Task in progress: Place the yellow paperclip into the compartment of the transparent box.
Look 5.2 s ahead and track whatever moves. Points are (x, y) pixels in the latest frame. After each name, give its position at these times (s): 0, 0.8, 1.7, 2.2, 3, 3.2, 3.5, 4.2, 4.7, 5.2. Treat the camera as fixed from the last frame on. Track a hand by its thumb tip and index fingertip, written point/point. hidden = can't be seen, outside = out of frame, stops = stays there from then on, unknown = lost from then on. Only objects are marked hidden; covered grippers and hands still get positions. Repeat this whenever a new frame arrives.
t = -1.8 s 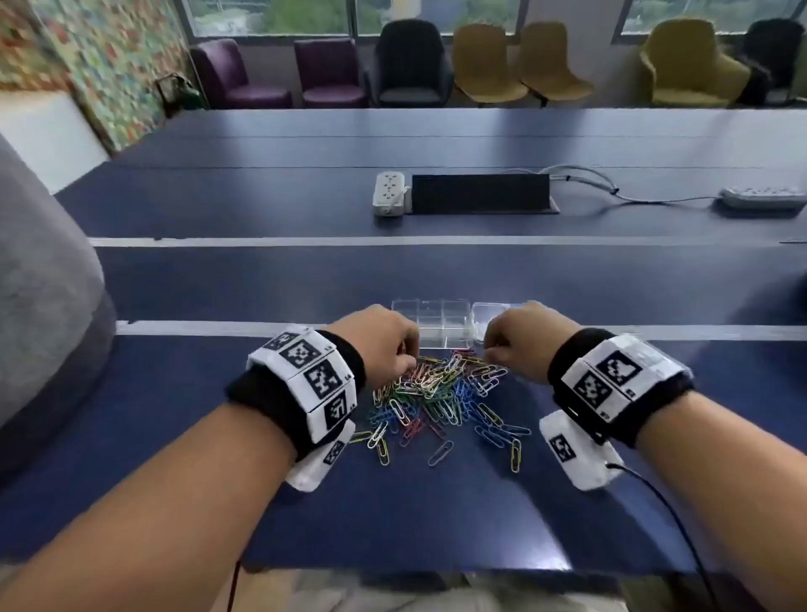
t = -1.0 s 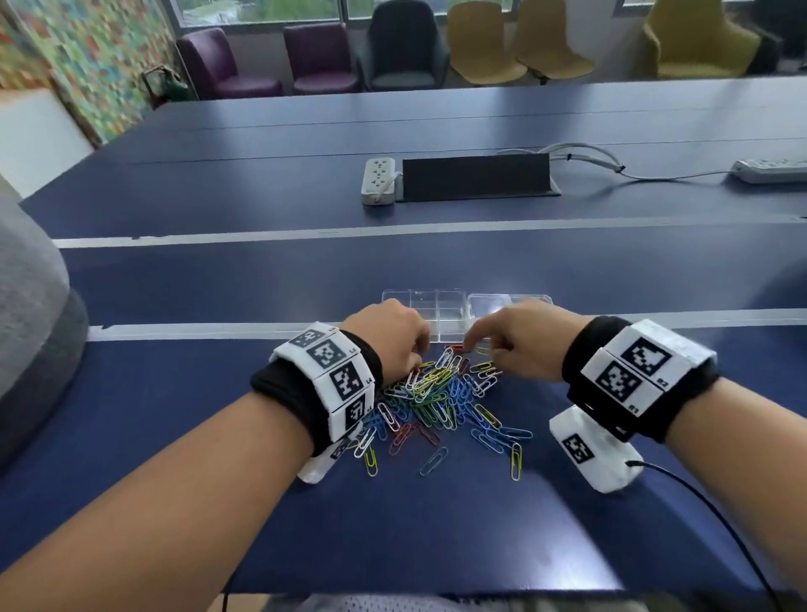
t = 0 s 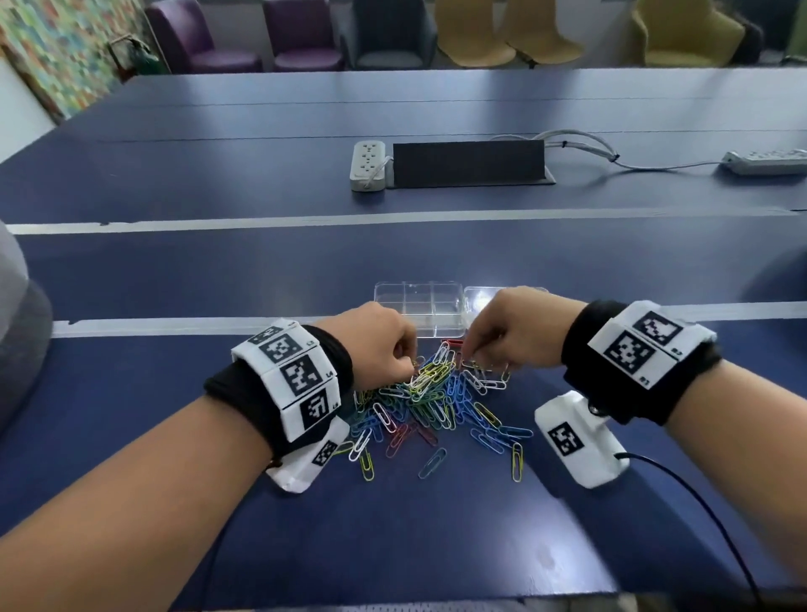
yellow paperclip: hidden hidden hidden hidden (364, 386) (364, 386) (364, 386) (364, 386) (355, 385) (335, 382)
left hand: (412, 356)/(414, 362) (413, 361)/(417, 367) (403, 340)/(411, 348) (387, 326)/(398, 339) (364, 367)/(350, 364) (355, 359)/(343, 365) (346, 366)/(361, 367) (351, 368)/(344, 376) (359, 378)/(348, 376) (345, 350)/(351, 361)
right hand: (478, 353)/(454, 359) (467, 359)/(470, 361) (504, 375)/(495, 379) (450, 337)/(435, 360) (421, 364)/(414, 363) (427, 344)/(419, 346) (446, 335)/(434, 358) (437, 365)/(439, 360) (434, 379)/(443, 375) (454, 352)/(444, 360)

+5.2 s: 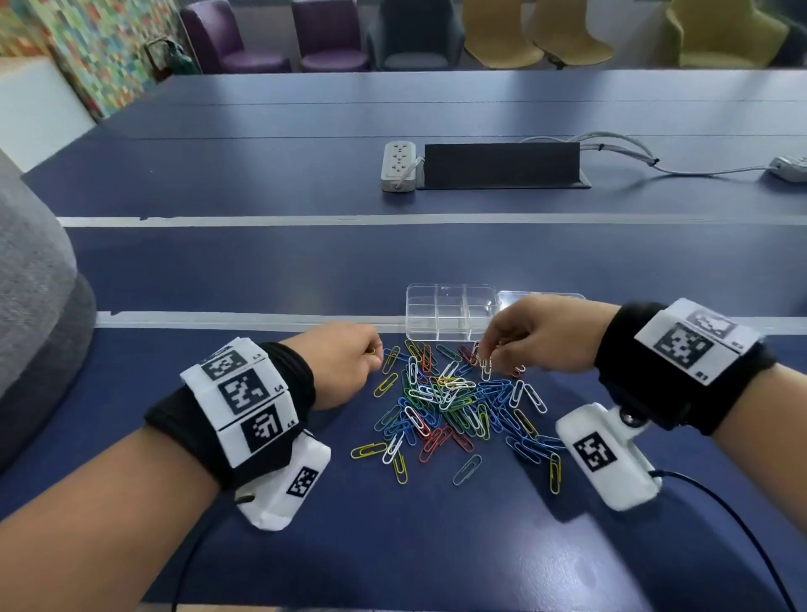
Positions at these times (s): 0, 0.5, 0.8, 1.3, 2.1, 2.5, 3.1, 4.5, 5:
yellow paperclip: (386, 385) (386, 385) (386, 385) (386, 385) (386, 385) (386, 385) hidden (369, 386) (360, 417)
left hand: (379, 351)/(383, 361) (413, 333)/(388, 339) (395, 360)/(381, 345) (382, 346)/(399, 344) (397, 348)/(398, 353) (400, 324)/(415, 329) (482, 302)/(500, 307) (376, 380)/(367, 377) (367, 406)/(373, 402)
right hand: (490, 356)/(478, 364) (483, 296)/(471, 304) (477, 285)/(455, 300) (471, 289)/(444, 285) (447, 373)/(444, 381) (463, 335)/(464, 338) (521, 348)/(516, 347) (404, 339)/(410, 334) (402, 343)/(408, 340)

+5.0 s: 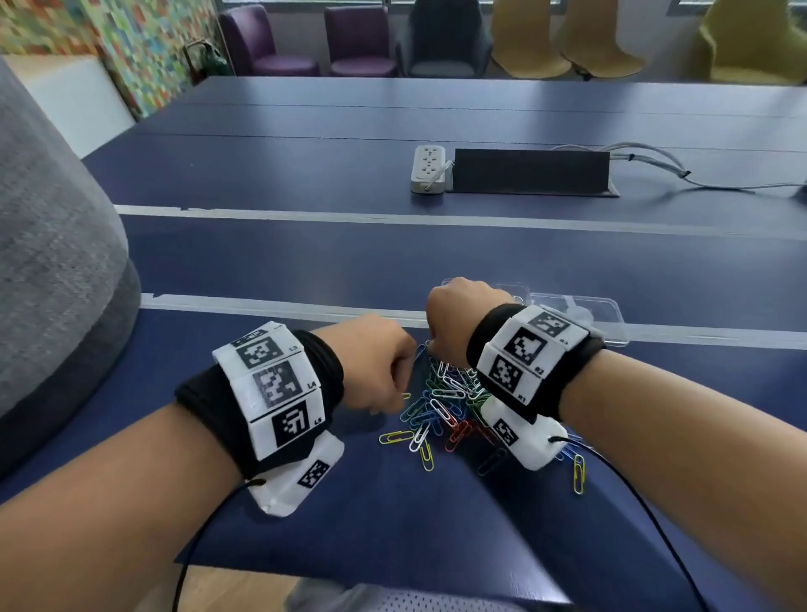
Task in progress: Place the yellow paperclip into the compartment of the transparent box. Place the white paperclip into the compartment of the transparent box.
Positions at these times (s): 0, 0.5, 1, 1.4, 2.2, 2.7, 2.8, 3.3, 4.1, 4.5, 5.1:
left hand: (396, 394)/(403, 391) (407, 419)/(403, 417) (401, 429)/(388, 426) (415, 438)/(410, 433) (449, 446)/(469, 431) (443, 441)/(431, 440) (450, 423)/(429, 423) (504, 282)/(503, 288) (512, 289)/(529, 282) (497, 284)/(518, 266) (456, 395)/(454, 371)
right hand: (430, 337)/(436, 335) (552, 386)/(520, 392) (569, 487)/(550, 495) (574, 483)/(560, 468) (562, 388)/(548, 396) (543, 414)/(552, 423) (542, 400)/(548, 410) (515, 308)/(518, 312) (534, 279)/(521, 284) (534, 289)/(509, 265) (473, 394)/(462, 386)

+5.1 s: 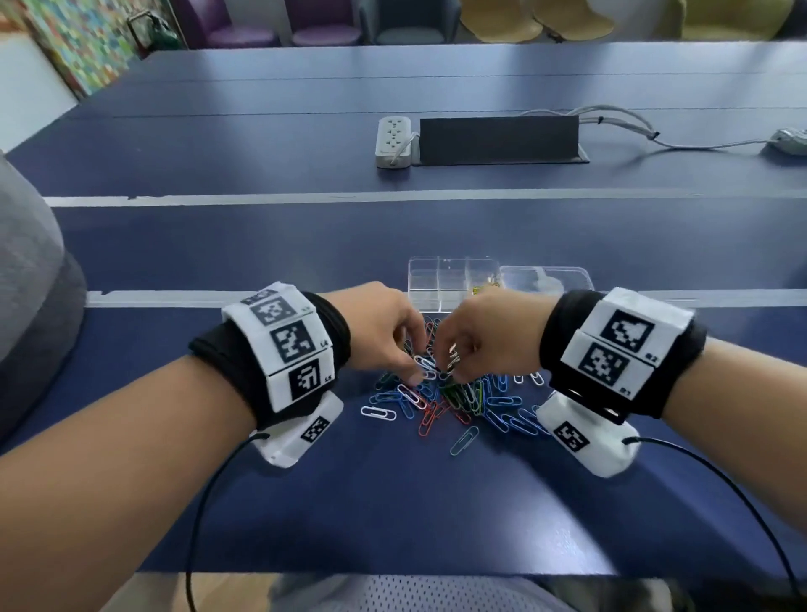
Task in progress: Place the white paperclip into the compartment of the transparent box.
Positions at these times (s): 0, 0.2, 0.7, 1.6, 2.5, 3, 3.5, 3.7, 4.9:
left hand: (427, 374)/(425, 350) (420, 373)/(425, 345) (443, 352)/(442, 341) (455, 347)/(465, 358) (477, 257)/(486, 255) (447, 351)/(438, 345) (431, 340)/(428, 348) (429, 332)/(436, 329) (465, 336)/(452, 334)
right hand: (445, 372)/(433, 365) (465, 338)/(455, 347) (463, 371)/(467, 365) (483, 347)/(470, 351) (508, 271)/(489, 276) (513, 328)/(513, 335) (543, 341)/(524, 350) (507, 372)/(516, 365) (523, 364)/(509, 356)

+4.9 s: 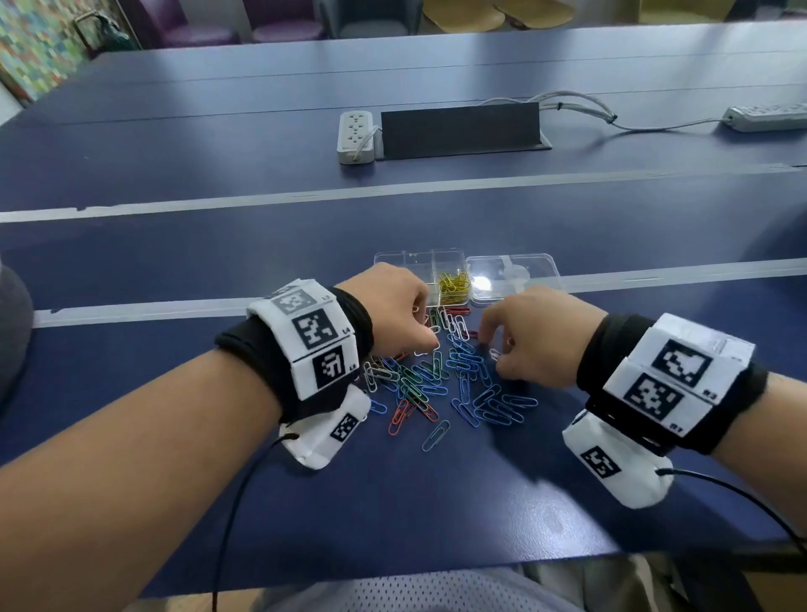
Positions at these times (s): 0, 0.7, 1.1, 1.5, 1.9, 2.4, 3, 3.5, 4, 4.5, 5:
left hand: (431, 330)/(417, 328) (437, 328)/(420, 331) (433, 341)/(425, 330) (424, 334)/(419, 335) (402, 332)/(411, 343) (394, 324)/(407, 331) (423, 355)/(406, 349) (417, 309)/(409, 315) (426, 271)/(439, 272) (416, 279)/(423, 275) (419, 327)/(416, 326)
right hand: (490, 353)/(477, 347) (456, 319)/(464, 319) (456, 329)/(467, 326) (457, 319)/(452, 319) (419, 264)/(403, 264) (432, 252)/(413, 266) (454, 324)/(451, 323) (452, 320)/(452, 323) (441, 328)/(451, 316) (448, 325)/(443, 314) (450, 311)/(427, 320)

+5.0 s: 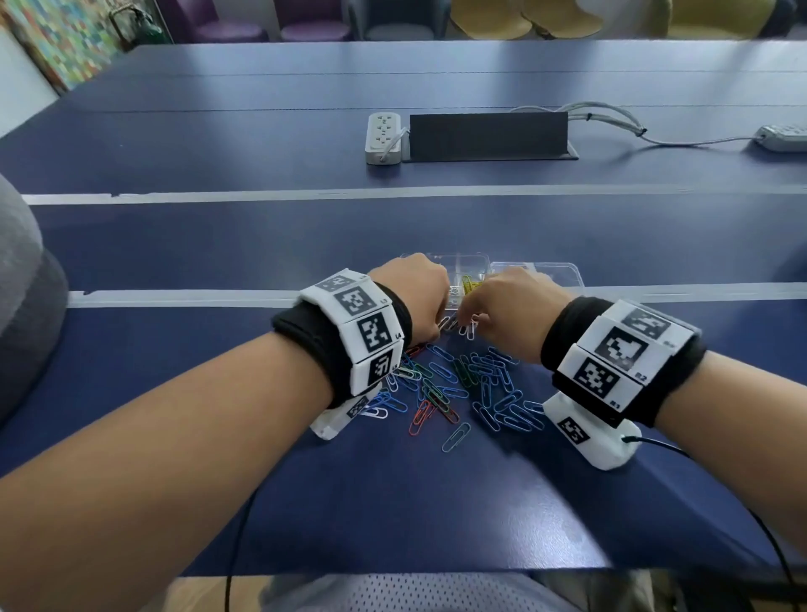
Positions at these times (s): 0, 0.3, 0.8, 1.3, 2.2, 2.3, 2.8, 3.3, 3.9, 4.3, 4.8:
white paperclip: hidden hidden hidden hidden (339, 341) (339, 341) (339, 341) (339, 341) (339, 324) (339, 313) hidden
left hand: (443, 329)/(440, 327) (429, 323)/(432, 335) (443, 324)/(435, 317) (441, 282)/(446, 287) (385, 290)/(388, 290) (379, 305)/(380, 303) (376, 324)/(377, 325) (343, 308)/(358, 323) (347, 343)/(346, 338) (345, 304)/(355, 306) (358, 334)/(344, 350)
right hand: (475, 315)/(451, 322) (481, 318)/(462, 325) (476, 333)/(462, 334) (480, 313)/(482, 323) (442, 263)/(430, 267) (447, 267)/(432, 277) (392, 349)/(389, 358) (380, 330)/(368, 345) (349, 363)/(347, 347) (363, 347)/(360, 348) (377, 320)/(370, 330)

